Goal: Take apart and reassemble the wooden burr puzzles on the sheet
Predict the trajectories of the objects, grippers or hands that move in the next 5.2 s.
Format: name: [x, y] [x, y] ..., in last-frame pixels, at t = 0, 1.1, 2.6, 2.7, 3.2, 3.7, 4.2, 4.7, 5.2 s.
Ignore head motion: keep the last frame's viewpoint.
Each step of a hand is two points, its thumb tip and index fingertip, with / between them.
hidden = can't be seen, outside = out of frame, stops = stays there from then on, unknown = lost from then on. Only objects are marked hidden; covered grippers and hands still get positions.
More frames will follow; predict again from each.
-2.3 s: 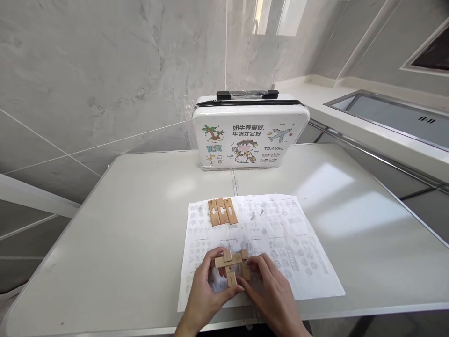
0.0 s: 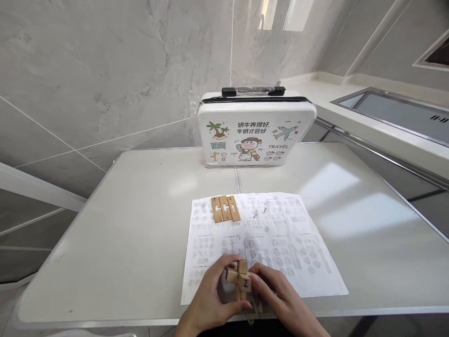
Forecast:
chunky wooden burr puzzle: [240, 278] [292, 203] [296, 199] stops
notched wooden slat marked 3: [217, 210] [217, 210] [217, 210] [221, 209] [220, 209] [226, 220] [233, 250] [232, 247] [228, 244]
wooden slat with oblong slot: [234, 208] [234, 208] [234, 208] [235, 207] [235, 206] [240, 216] [256, 250] [253, 247] [262, 247]
wooden slat with side notch: [225, 209] [225, 209] [225, 209] [227, 207] [229, 208] [237, 219] [253, 251] stops
left hand: [253, 309]/[242, 260] [242, 284]/[245, 266] [235, 223]/[229, 202] [238, 222]/[230, 196] [238, 220]/[231, 194] [246, 233]/[239, 203] [249, 260]/[244, 235] [234, 253]/[227, 255] [230, 252]/[228, 261]
right hand: [250, 273]/[253, 293] [299, 205]/[300, 215] [278, 256]/[282, 271] [279, 256]/[282, 271] [281, 255]/[283, 270] [279, 255]/[282, 270] [272, 257]/[273, 264] [252, 257]/[262, 267] [260, 258]/[270, 272]

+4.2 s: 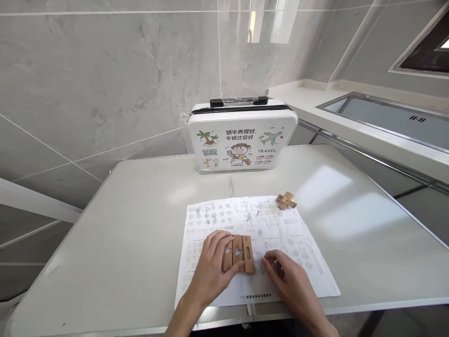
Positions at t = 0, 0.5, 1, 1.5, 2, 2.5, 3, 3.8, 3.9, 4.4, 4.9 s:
notched wooden slat marked 3: [227, 255] [227, 252] [223, 249] [238, 267] [236, 268] [235, 267] [237, 264] [237, 262] [238, 262] [222, 253] [217, 252]
wooden slat with oblong slot: [248, 254] [247, 251] [254, 250] [253, 255] [250, 254] [244, 254] [236, 258] [233, 270] [233, 270] [219, 261] [216, 263]
left hand: [242, 264]/[236, 239] [227, 257]/[220, 260] [222, 256]/[221, 266] [236, 271]/[231, 291] [235, 272]/[232, 292] [234, 271]/[233, 291] [234, 269]/[237, 287] [233, 274]/[238, 285] [233, 274]/[239, 283] [220, 268]/[227, 277] [219, 268]/[225, 286]
right hand: [264, 260]/[265, 267] [245, 261]/[255, 270] [252, 261]/[262, 276] [256, 267]/[253, 270] [259, 273]/[251, 254] [256, 277]/[246, 250] [253, 281]/[237, 258] [247, 288]/[237, 270] [247, 289]/[237, 272] [247, 275]/[245, 249] [240, 265]/[243, 236]

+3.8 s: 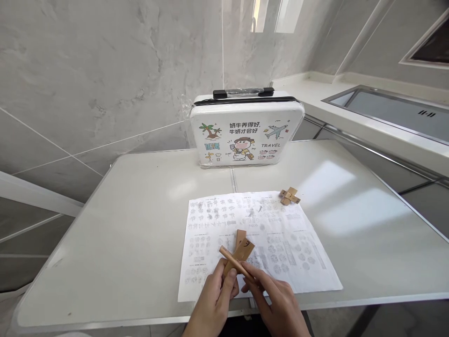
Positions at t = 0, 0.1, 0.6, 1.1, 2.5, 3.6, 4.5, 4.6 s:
notched wooden slat marked 3: [239, 256] [240, 256] [224, 247] [219, 246] [233, 255] [284, 235] [301, 214] [301, 214]
wooden slat with oblong slot: [236, 263] [236, 263] [222, 255] [218, 257] [231, 264] [284, 237] [301, 218] [301, 218]
wooden slat with side notch: [241, 237] [241, 237] [241, 237] [243, 246] [237, 268] [283, 240] [298, 218] [299, 218]
left hand: [237, 268]/[241, 278] [236, 268]/[242, 276] [223, 261]/[230, 271] [222, 262]/[228, 279] [235, 273]/[239, 291] [238, 277]/[240, 286] [215, 260]/[217, 268] [214, 259]/[217, 268]
right hand: [250, 282]/[239, 264] [250, 282]/[240, 265] [250, 268]/[248, 243] [242, 259]/[245, 230] [238, 283]/[236, 248] [281, 248]/[285, 227] [293, 220]/[309, 211] [294, 220]/[310, 210]

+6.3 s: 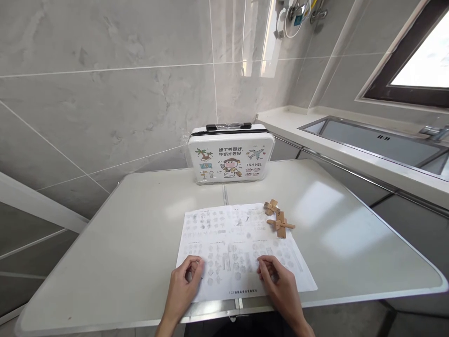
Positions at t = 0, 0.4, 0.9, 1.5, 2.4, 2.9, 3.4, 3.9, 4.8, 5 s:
chunky wooden burr puzzle: [271, 207] [271, 207] [271, 207] [271, 207] [271, 207] [271, 207] [271, 207] [274, 208] [245, 229] [238, 252]
left hand: [203, 261]/[203, 269] [203, 262]/[202, 266] [205, 261]/[203, 269] [204, 260]/[203, 267] [204, 262]/[204, 268] [205, 262]/[204, 268] [205, 262]/[204, 267] [205, 264]/[204, 269] [209, 266]/[208, 269] [230, 278]/[220, 250]
right hand: [260, 263]/[258, 265] [260, 265]/[257, 266] [261, 262]/[259, 263] [261, 261]/[258, 263] [261, 262]/[259, 265] [262, 262]/[259, 265] [266, 257]/[263, 259] [279, 205]/[279, 201] [254, 226]/[250, 222] [248, 249]/[243, 242]

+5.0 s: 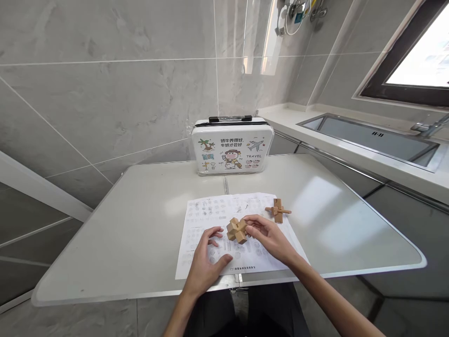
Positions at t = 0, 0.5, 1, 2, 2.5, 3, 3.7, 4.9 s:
chunky wooden burr puzzle: [237, 230] [228, 241] [234, 251] [234, 242] [230, 237] [230, 237] [236, 242] [233, 238]
left hand: [229, 252]/[220, 230] [233, 252]/[229, 231] [242, 269]/[234, 241] [240, 250]/[232, 233] [226, 240]/[223, 229] [235, 248]/[229, 231] [242, 256]/[233, 234] [241, 244]/[229, 222]
right hand: [247, 226]/[241, 222] [246, 237]/[240, 248] [240, 259]/[238, 270] [245, 243]/[240, 237] [246, 242]/[244, 238] [243, 243]/[242, 238] [245, 246]/[242, 241] [246, 239]/[240, 234]

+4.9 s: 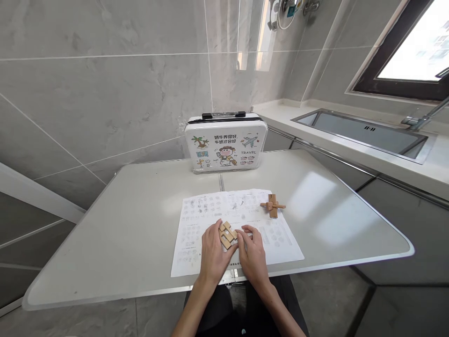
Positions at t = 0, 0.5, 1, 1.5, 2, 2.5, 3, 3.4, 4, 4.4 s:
chunky wooden burr puzzle: [227, 235] [209, 218] [187, 205] stops
notched wooden slat marked 3: [273, 206] [273, 206] [273, 206] [273, 206] [273, 206] [271, 205] [244, 224] [231, 238] stops
wooden slat with oblong slot: [273, 206] [273, 206] [273, 206] [273, 206] [273, 206] [271, 207] [245, 225] [232, 241] [229, 241] [230, 245]
wooden slat with side notch: [272, 206] [272, 206] [272, 206] [272, 206] [272, 206] [270, 206] [245, 228] [234, 245] [233, 245] [239, 246]
left hand: [236, 241]/[223, 220] [219, 221]/[206, 204] [196, 207]/[183, 195] [226, 227]/[224, 219] [239, 240]/[240, 243] [239, 241]/[240, 245] [234, 238]/[229, 228] [242, 254]/[226, 224] [239, 253]/[226, 226] [247, 259]/[230, 225]
right hand: [240, 235]/[235, 231] [242, 235]/[239, 228] [241, 236]/[238, 231] [241, 237]/[238, 232] [266, 211]/[261, 212] [265, 206]/[264, 208] [244, 234]/[242, 243] [237, 249]/[231, 254] [244, 230]/[243, 242] [241, 233]/[249, 248]

